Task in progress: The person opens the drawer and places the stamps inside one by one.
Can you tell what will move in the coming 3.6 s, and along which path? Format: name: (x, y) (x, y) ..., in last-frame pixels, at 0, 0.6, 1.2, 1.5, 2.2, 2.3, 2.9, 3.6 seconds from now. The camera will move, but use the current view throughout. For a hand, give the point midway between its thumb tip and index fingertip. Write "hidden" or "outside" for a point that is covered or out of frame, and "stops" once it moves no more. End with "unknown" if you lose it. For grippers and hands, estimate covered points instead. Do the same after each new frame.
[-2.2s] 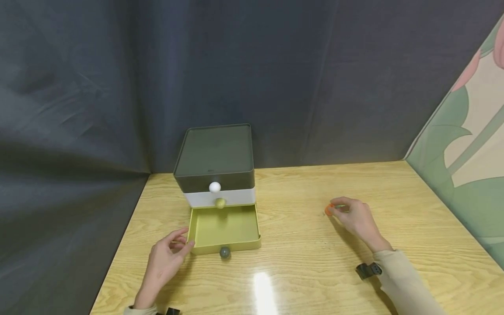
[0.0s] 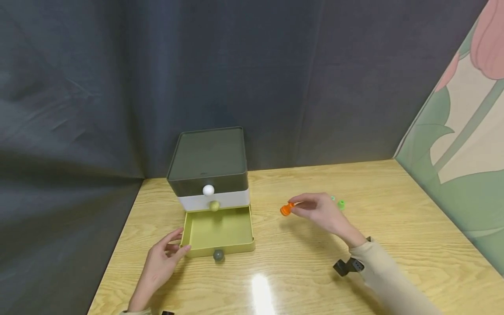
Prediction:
orange stamp: (287, 209) (260, 212) (235, 220) (226, 225) (215, 230) (214, 230) (209, 230) (208, 231)
right hand: (296, 207) (270, 209) (241, 218) (231, 223) (218, 227) (217, 227) stops

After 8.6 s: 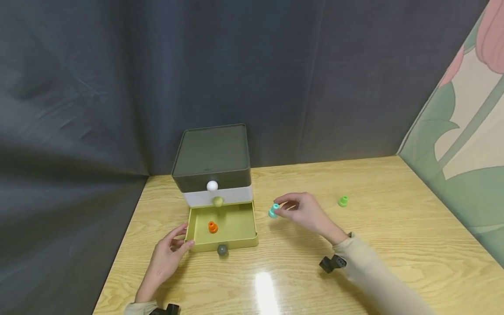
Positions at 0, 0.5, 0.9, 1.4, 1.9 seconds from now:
light blue stamp: (273, 211) (252, 214) (235, 218) (228, 223) (225, 225)
right hand: (280, 208) (258, 213) (240, 217) (231, 221) (228, 224)

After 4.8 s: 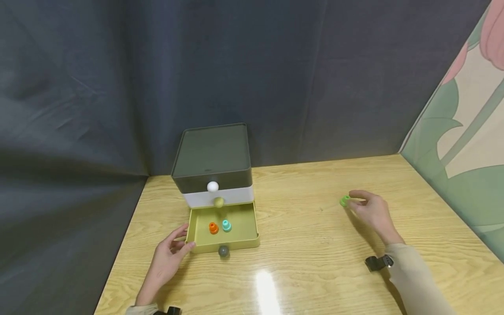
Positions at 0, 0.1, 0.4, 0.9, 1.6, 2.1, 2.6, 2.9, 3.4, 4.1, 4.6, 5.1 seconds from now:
green stamp: (345, 200) (345, 201) (344, 201) (343, 201) (338, 199) (327, 201) (309, 206) (301, 208) (287, 210) (263, 215) (245, 218) (240, 220)
right hand: (352, 196) (352, 197) (351, 197) (350, 198) (347, 195) (336, 198) (319, 203) (310, 207) (296, 210) (270, 213) (252, 216) (243, 220)

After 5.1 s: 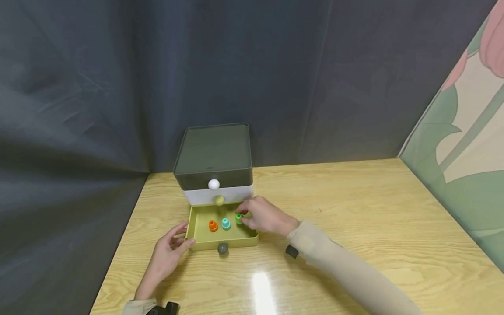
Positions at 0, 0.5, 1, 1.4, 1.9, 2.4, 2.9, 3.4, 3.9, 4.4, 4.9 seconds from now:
left hand: (196, 230) (196, 229) (196, 230) (196, 230) (196, 230) (205, 232) (224, 251) (227, 252) (227, 250) (228, 249) (227, 242)
right hand: (243, 218) (243, 221) (242, 222) (242, 223) (244, 212) (283, 191) (323, 187) (340, 196) (348, 203) stops

